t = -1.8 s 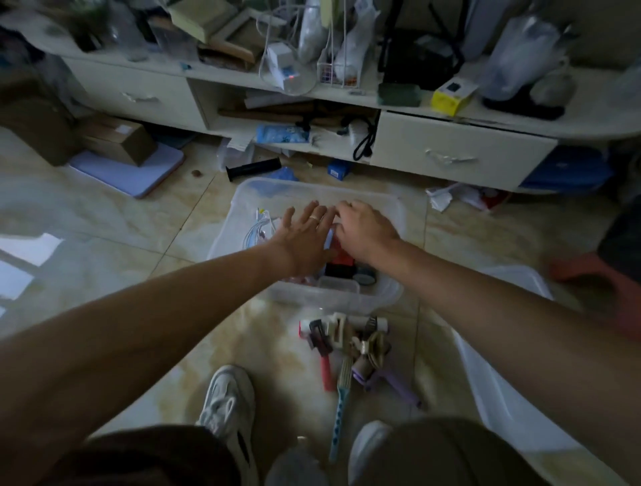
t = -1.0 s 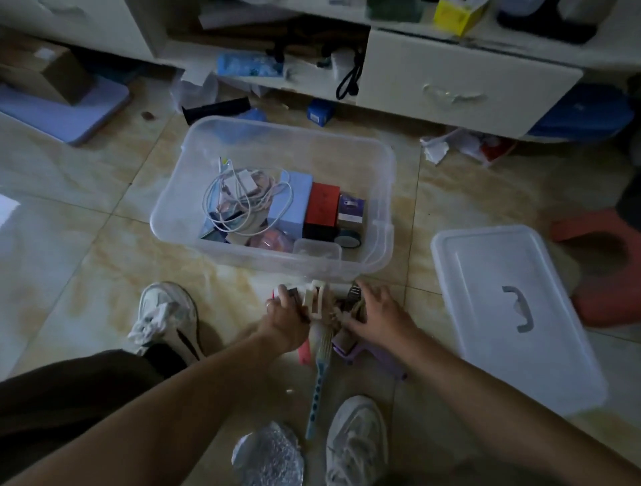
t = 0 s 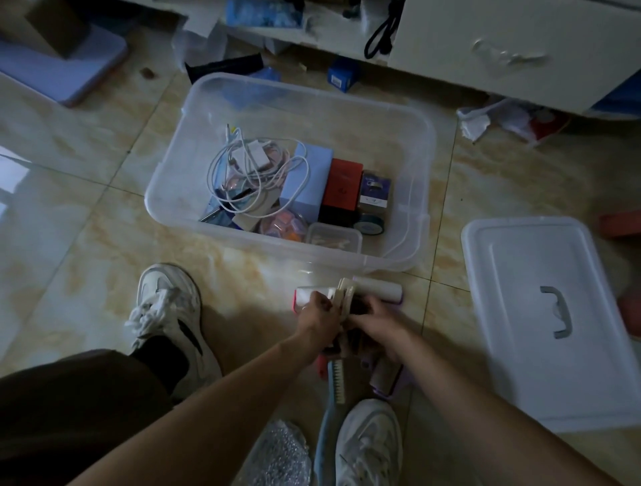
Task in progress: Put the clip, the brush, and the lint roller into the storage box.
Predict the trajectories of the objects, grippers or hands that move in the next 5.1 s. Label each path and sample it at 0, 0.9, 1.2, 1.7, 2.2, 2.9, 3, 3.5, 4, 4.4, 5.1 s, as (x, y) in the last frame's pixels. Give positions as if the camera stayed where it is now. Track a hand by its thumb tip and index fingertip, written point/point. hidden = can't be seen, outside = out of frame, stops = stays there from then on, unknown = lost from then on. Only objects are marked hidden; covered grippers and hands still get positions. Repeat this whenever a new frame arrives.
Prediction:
bunch of hair claw clips: (344, 306) (337, 307) (332, 311) (343, 331) (337, 302) (351, 212) (351, 219) (367, 215) (364, 230) stops
purple lint roller with brown roll: (389, 376) (389, 376) (389, 376) (389, 376) (389, 376) (389, 376) (389, 376) (389, 376) (389, 376) (389, 376) (408, 355)
left hand: (338, 301)/(331, 305) (339, 296)/(327, 299) (328, 308)/(330, 299) (342, 327)/(344, 345) (324, 288)/(328, 292) (350, 202)/(352, 207) (357, 210)/(353, 223) (355, 215)/(348, 212) (368, 320)/(376, 316) (349, 366)/(343, 346) (342, 357)/(338, 360)
right hand: (335, 316)/(350, 298) (344, 309)/(333, 300) (347, 308)/(347, 313) (342, 327)/(346, 343) (331, 305)/(339, 313) (342, 204)/(342, 209) (343, 210)/(345, 218) (375, 205)/(370, 214) (381, 312)/(373, 300) (389, 335)/(386, 331) (401, 344)/(430, 341)

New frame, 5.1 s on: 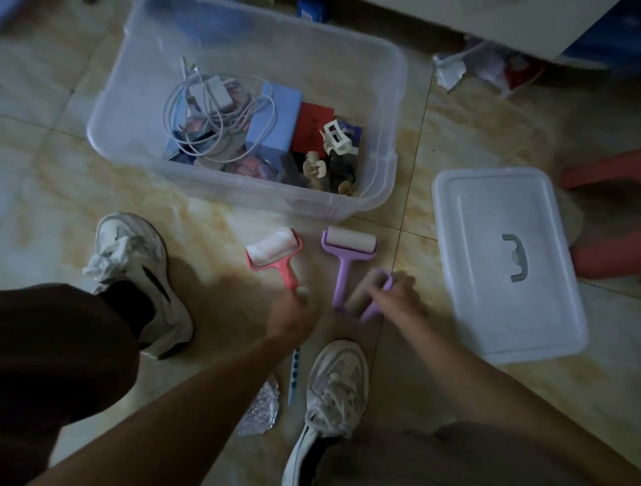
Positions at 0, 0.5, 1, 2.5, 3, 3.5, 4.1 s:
blue long-handled brush: (296, 349) (273, 278) (255, 299) (285, 149) (305, 136) (310, 143) (309, 133)
red lint roller: (280, 261) (289, 264) (274, 274) (293, 131) (307, 133) (300, 132) (300, 133)
purple lint roller with white roll: (347, 257) (347, 257) (330, 257) (332, 97) (342, 112) (337, 102) (335, 118)
purple lint roller with brown roll: (375, 297) (356, 248) (343, 260) (347, 87) (351, 107) (349, 111) (350, 116)
left hand: (312, 301)/(308, 305) (294, 249)/(256, 254) (292, 267)/(235, 261) (325, 87)/(273, 62) (324, 116)/(291, 89) (313, 128)/(305, 107) (252, 186)/(268, 173)
right hand: (369, 289)/(397, 286) (360, 253)/(355, 258) (324, 268)/(340, 274) (315, 115)/(320, 121) (340, 118)/(367, 123) (319, 145)/(325, 143) (298, 182)/(288, 176)

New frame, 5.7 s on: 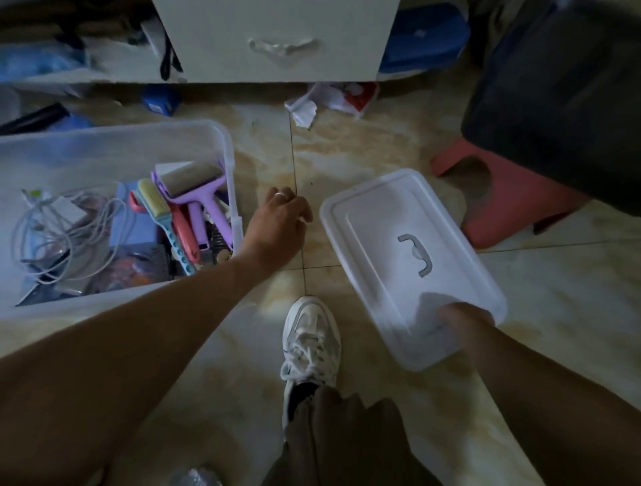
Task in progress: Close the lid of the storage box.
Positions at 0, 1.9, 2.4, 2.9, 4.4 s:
white storage box lid with handle: (413, 263) (388, 266) (359, 229) (141, 192) (109, 207)
left hand: (293, 217)/(306, 217) (305, 248)/(279, 233) (241, 222)/(202, 200) outside outside

